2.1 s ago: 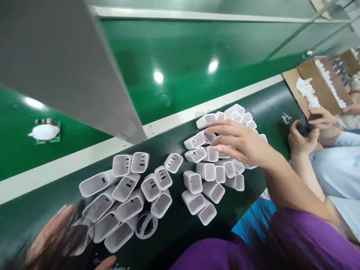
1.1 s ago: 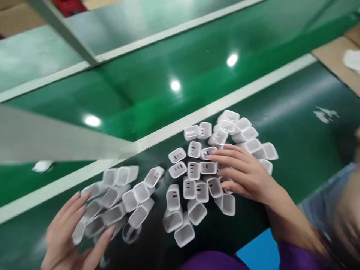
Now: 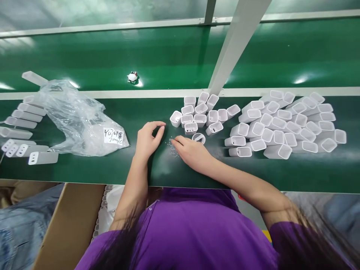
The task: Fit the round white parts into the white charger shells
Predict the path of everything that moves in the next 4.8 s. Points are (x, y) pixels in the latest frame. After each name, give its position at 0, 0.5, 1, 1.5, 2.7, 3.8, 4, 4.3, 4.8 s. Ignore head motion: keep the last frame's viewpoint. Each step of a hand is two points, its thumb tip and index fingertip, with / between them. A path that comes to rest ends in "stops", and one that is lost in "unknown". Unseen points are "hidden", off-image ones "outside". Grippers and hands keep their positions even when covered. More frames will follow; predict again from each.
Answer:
white charger shell: (191, 129) (191, 129) (191, 129) (191, 129) (191, 129) (197, 129) (195, 131) (199, 130) (203, 134)
left hand: (162, 126)/(165, 125) (160, 126)/(163, 125) (160, 127)/(163, 125) (160, 127)/(163, 125) (189, 146)/(193, 145) (201, 127)/(200, 124) (198, 129)/(194, 122) (206, 139)/(205, 124) (212, 144)/(207, 127)
right hand: (180, 146)/(174, 143) (173, 139)/(171, 141) (173, 139)/(171, 142) (171, 141)/(173, 143) (193, 144)/(190, 144) (219, 134)/(214, 135) (213, 135)/(209, 135) (214, 135)/(211, 134) (218, 132)/(215, 131)

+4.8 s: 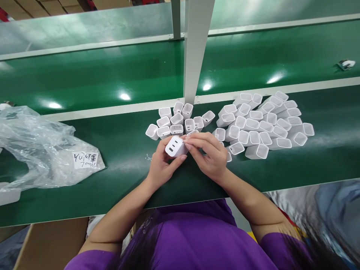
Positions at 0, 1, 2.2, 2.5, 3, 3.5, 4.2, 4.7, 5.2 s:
round white plastic piece: hidden hidden (177, 152) (194, 148) (189, 152) (189, 152) (188, 146) (184, 150) (180, 153)
white charger shell: (176, 147) (172, 148) (142, 142) (161, 154) (169, 156) (171, 157) (170, 153) (120, 121) (97, 113)
left hand: (187, 156)/(179, 139) (183, 153)/(174, 140) (152, 137)/(153, 130) (174, 150)/(168, 143) (182, 156)/(177, 147) (182, 155)/(175, 148) (179, 151)/(171, 142) (134, 125)/(116, 112) unknown
right hand: (189, 144)/(184, 144) (185, 149)/(177, 142) (179, 144)/(170, 147) (189, 142)/(188, 142) (191, 150)/(184, 146) (188, 149)/(183, 147) (188, 142)/(182, 141) (164, 169)/(160, 167) (165, 161)/(163, 161)

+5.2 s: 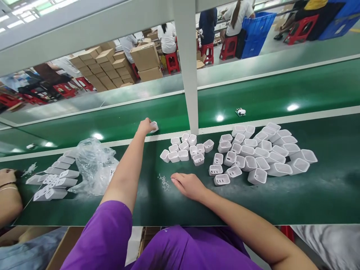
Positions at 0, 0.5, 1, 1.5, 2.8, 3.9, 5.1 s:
white charger shell: (136, 142) (126, 137) stops
white charger shell: (165, 155) (165, 155) (152, 153) (155, 156) (173, 168) (171, 164) (171, 172)
right hand: (172, 179)/(171, 180) (172, 176)/(176, 179) (169, 181)/(169, 181) (169, 181)/(169, 185) (183, 166)/(180, 167) (180, 167)/(176, 161) (184, 166)/(183, 165)

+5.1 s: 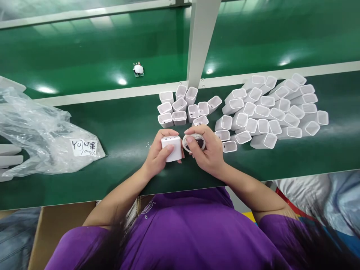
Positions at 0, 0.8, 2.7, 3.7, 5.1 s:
round white plastic piece: (193, 143) (192, 144) (175, 146) hidden (188, 149)
white charger shell: (172, 148) (172, 150) hidden (88, 78) (88, 78)
white charger shell: (165, 120) (165, 120) (165, 120) (164, 123) (170, 142)
left hand: (174, 145)/(176, 136) (180, 152)/(175, 142) unknown
right hand: (189, 137)/(186, 135) (185, 141)/(182, 141) (167, 146)/(167, 148) (168, 158)/(167, 161) (180, 136)/(177, 138)

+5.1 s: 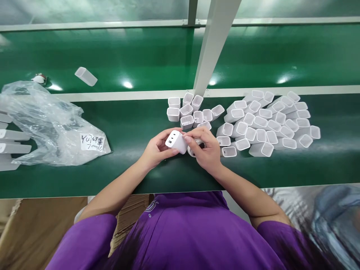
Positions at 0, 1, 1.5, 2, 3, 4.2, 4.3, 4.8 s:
round white plastic piece: (193, 149) hidden hidden hidden (192, 142) (187, 141) (185, 143) (183, 146)
white charger shell: (177, 142) (180, 143) (178, 142) (174, 140) (173, 142) (152, 123) (142, 107) (141, 70)
left hand: (180, 151)/(181, 131) (184, 157)/(186, 133) (184, 154)/(184, 128) (182, 153)/(181, 128) (177, 143)/(174, 136) (154, 124)/(149, 113) (146, 109)/(140, 98) (151, 69)/(139, 64)
right hand: (186, 137)/(183, 139) (188, 139)/(185, 139) (188, 138)/(183, 138) (187, 141)/(179, 139) (186, 140)/(187, 133) (183, 138)/(180, 130) (180, 140)/(176, 133) (172, 145)/(172, 147)

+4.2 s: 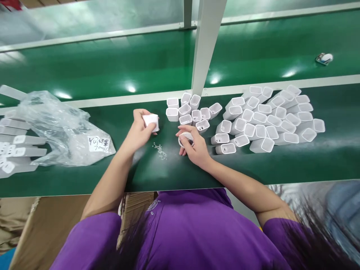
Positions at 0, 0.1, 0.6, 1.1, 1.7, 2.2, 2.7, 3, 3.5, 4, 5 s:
round white plastic piece: (186, 139) (184, 141) (183, 145) hidden hidden (190, 153) stops
white charger shell: (151, 123) (141, 109) (141, 74) (110, 79) stops
white charger shell: (172, 114) (172, 114) (172, 114) (172, 114) (172, 116) (168, 132) (171, 142) stops
left hand: (155, 124)/(150, 114) (146, 111)/(141, 101) (150, 73)/(139, 69) (162, 104)/(163, 99) (173, 122)/(174, 119) (171, 133)/(167, 122) (182, 148)/(175, 134) (182, 150)/(176, 137) (182, 148)/(174, 136) (184, 148)/(171, 137) (175, 143)/(172, 135)
right hand: (181, 136)/(178, 129) (178, 138)/(175, 132) (172, 144)/(172, 146) (168, 154)/(166, 154) (169, 154)/(170, 154) (179, 138)/(181, 140) (180, 137)/(181, 139) (179, 137)/(180, 140) (180, 138)/(179, 140) (181, 141)/(177, 141) (176, 139)/(174, 135)

